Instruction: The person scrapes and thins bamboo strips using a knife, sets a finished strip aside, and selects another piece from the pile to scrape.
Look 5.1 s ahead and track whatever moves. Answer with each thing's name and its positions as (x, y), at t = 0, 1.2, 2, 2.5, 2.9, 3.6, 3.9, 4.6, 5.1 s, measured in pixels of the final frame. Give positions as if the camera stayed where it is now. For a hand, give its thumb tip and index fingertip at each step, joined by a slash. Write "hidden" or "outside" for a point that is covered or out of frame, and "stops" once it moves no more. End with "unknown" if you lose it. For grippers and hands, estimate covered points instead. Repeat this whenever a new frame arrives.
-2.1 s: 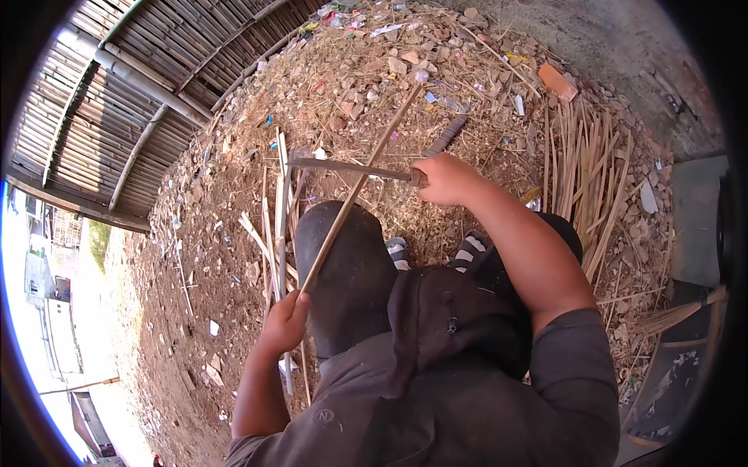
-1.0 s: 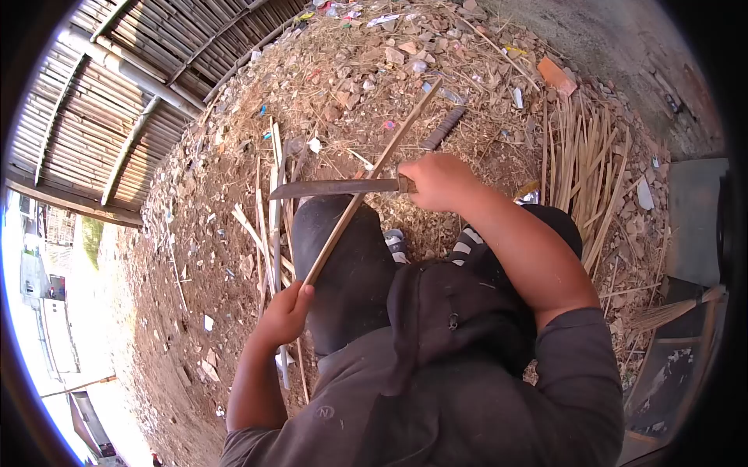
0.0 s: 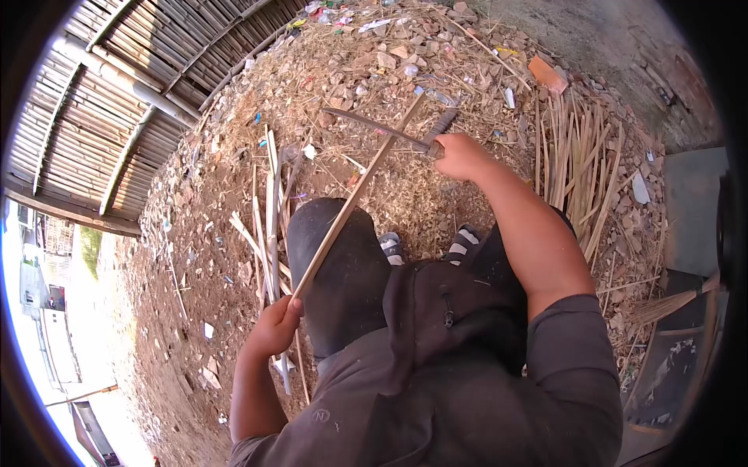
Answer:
long knife with wooden handle: (389, 130) (373, 135) (404, 106) (389, 119) (351, 188) (356, 148) (353, 149) (362, 140) (375, 129)
long pale bamboo strip: (355, 196) (358, 189) (355, 188) (351, 187) (356, 187) (351, 188) (348, 183) (349, 185) (352, 195)
left hand: (298, 300)/(299, 316) (291, 298)/(295, 318) (286, 299)/(292, 319) (293, 304)/(293, 312) (303, 299)/(293, 310) (299, 296)/(290, 311) (301, 292)/(297, 307) (305, 289)/(298, 302) (302, 293)/(289, 304)
right hand: (440, 164)/(435, 156) (436, 163)/(433, 155) (447, 153)/(449, 138) (443, 152)/(445, 134) (416, 187)/(418, 170) (419, 175)/(418, 161) (413, 180)/(414, 168) (415, 179)/(416, 170) (429, 162)/(429, 151)

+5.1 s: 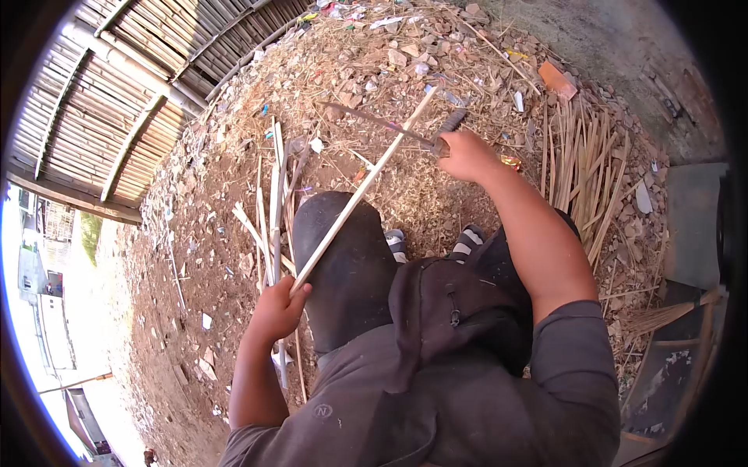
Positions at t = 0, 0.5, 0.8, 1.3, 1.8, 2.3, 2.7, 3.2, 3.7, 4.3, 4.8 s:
long knife with wooden handle: (388, 125) (368, 141) (386, 123) (351, 181) (351, 177) (360, 159) (361, 159) (360, 192) (389, 137) (384, 132) (432, 88)
long pale bamboo strip: (362, 189) (358, 179) (362, 186) (361, 183) (357, 185) (364, 174) (363, 179) (373, 194) (367, 195) (364, 190) (356, 189)
left hand: (307, 286)/(293, 297) (307, 285)/(300, 294) (308, 286)/(297, 295) (311, 285)/(297, 295) (317, 282)/(303, 291) (316, 276)/(301, 286) (315, 284)/(300, 295) (311, 296)/(298, 305) (306, 299)/(293, 307) (303, 299)/(290, 307) (296, 303)/(284, 312)
right hand: (441, 160)/(440, 150) (430, 174)/(432, 161) (440, 161)/(439, 149) (418, 191)/(418, 181) (415, 192)/(416, 182) (421, 179)/(424, 167) (428, 179)/(425, 168) (425, 184)/(423, 173) (447, 164)/(447, 155) (447, 163)/(445, 150) (465, 141)/(469, 127)

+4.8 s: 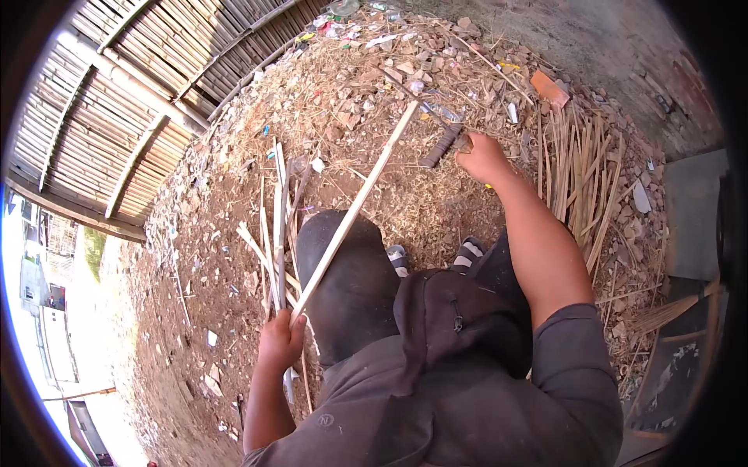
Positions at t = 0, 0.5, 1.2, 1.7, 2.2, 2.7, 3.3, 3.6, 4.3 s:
long knife with wooden handle: (425, 106) (353, 216) (366, 183) (364, 203) (388, 132) (440, 96) (457, 197) (463, 222) (457, 214)
long pale bamboo strip: (356, 207) (370, 200) (372, 208) (379, 217) (330, 187) (295, 180) (308, 168) (305, 167) (317, 177)
left hand: (301, 317)/(290, 325) (310, 313)/(315, 330) (309, 309)/(306, 324) (314, 311)/(305, 324) (294, 305)/(293, 321) (286, 304)/(294, 321) (292, 305)/(297, 321) (291, 301)/(296, 318) (297, 302)/(300, 320)
right hand: (459, 156)/(463, 142) (421, 203)/(422, 192) (437, 195)/(432, 183) (431, 207)/(433, 193) (434, 174)/(448, 164) (461, 151)/(467, 149) (475, 203)/(480, 200) (468, 196)/(472, 187) (473, 208)/(483, 202)

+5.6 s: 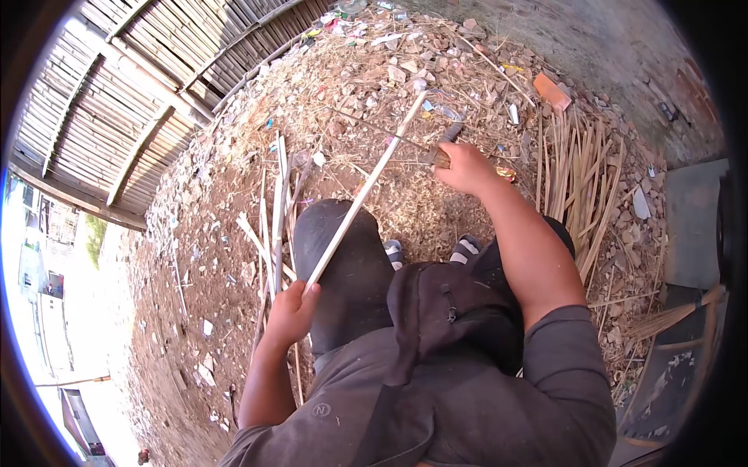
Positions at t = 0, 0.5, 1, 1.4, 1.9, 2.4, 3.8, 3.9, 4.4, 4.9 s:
long knife with wooden handle: (390, 133) (364, 162) (373, 158) (385, 140) (383, 137) (377, 183) (440, 115) (425, 99) (401, 97) (373, 178)
long pale bamboo strip: (366, 190) (362, 192) (363, 199) (360, 198) (358, 192) (361, 198) (351, 189) (350, 188) (352, 192) (361, 193)
left hand: (315, 285)/(306, 299) (307, 291)/(296, 303) (311, 293)/(297, 303) (309, 287)/(296, 298) (304, 287)/(292, 297) (304, 290)/(290, 300) (290, 298)/(277, 305) (293, 297)/(281, 303) (302, 292)/(287, 299) (302, 285)/(285, 292)
right hand: (436, 172)/(440, 159) (431, 178)/(435, 166) (431, 182)/(432, 167) (437, 173)/(439, 161) (437, 169)/(439, 155) (437, 177)/(434, 163) (469, 153)/(474, 142) (455, 149)/(463, 142) (444, 146)/(455, 138) (436, 186)/(433, 171)

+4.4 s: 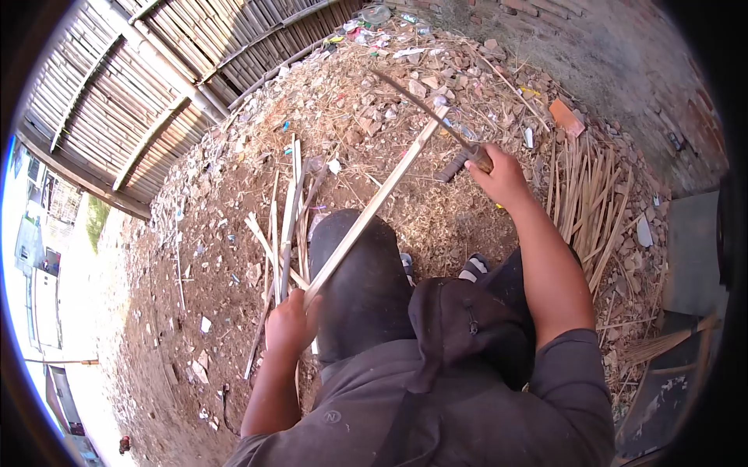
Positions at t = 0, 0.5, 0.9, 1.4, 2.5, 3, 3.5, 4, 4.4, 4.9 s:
long knife with wooden handle: (432, 114) (397, 192) (387, 198) (461, 148) (385, 212) (399, 177) (402, 180) (386, 211) (411, 172) (464, 108)
long pale bamboo strip: (376, 203) (385, 206) (388, 205) (379, 214) (390, 215) (384, 208) (387, 213) (388, 216) (386, 209) (403, 205)
left hand: (318, 299)/(302, 305) (318, 292)/(300, 297) (320, 292)/(301, 293) (311, 295)/(294, 297) (318, 295)/(304, 304) (319, 294)/(307, 308) (316, 289)/(301, 298) (319, 292)/(306, 302) (319, 296)/(307, 305) (304, 239)/(277, 235)
right hand: (470, 167)/(480, 159) (459, 204)/(457, 189) (456, 205)/(453, 192) (481, 181)/(483, 174) (450, 217)/(449, 205) (447, 216)/(447, 204) (454, 211)/(453, 203) (450, 220)/(448, 209) (459, 197)/(459, 190) (484, 171)/(490, 167)

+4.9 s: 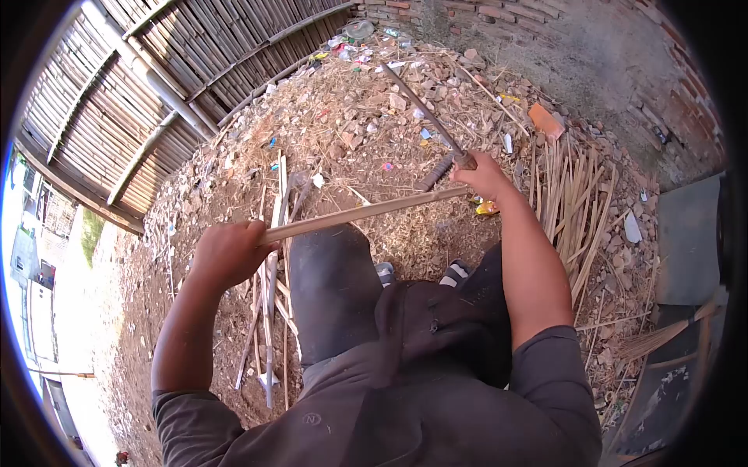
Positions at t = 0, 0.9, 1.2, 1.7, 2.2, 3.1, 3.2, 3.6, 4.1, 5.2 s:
long knife with wooden handle: (429, 117) (443, 105) (478, 94) (503, 100) (511, 93) (345, 206) (350, 205) (361, 181) (367, 184) (404, 149)
long pale bamboo strip: (368, 211) (367, 132) (412, 80) (480, 63) (470, 73) (357, 216) (362, 211) (356, 218) stops
left hand: (277, 244)/(253, 241) (355, 152)/(306, 118) (428, 202)/(400, 157) (448, 208)/(444, 199) (389, 184)/(379, 190) (295, 290)/(288, 304) (298, 293)/(288, 304) (300, 292)/(287, 302) (297, 293)/(283, 301) (287, 298)/(274, 306)
right hand: (451, 176)/(458, 171) (456, 182)/(460, 173) (451, 166)/(460, 161) (462, 160)/(469, 155) (488, 142)/(492, 147) (402, 222)/(402, 213) (406, 226)/(405, 218) (411, 212)/(410, 206) (419, 212)/(418, 200) (440, 193)/(441, 183)

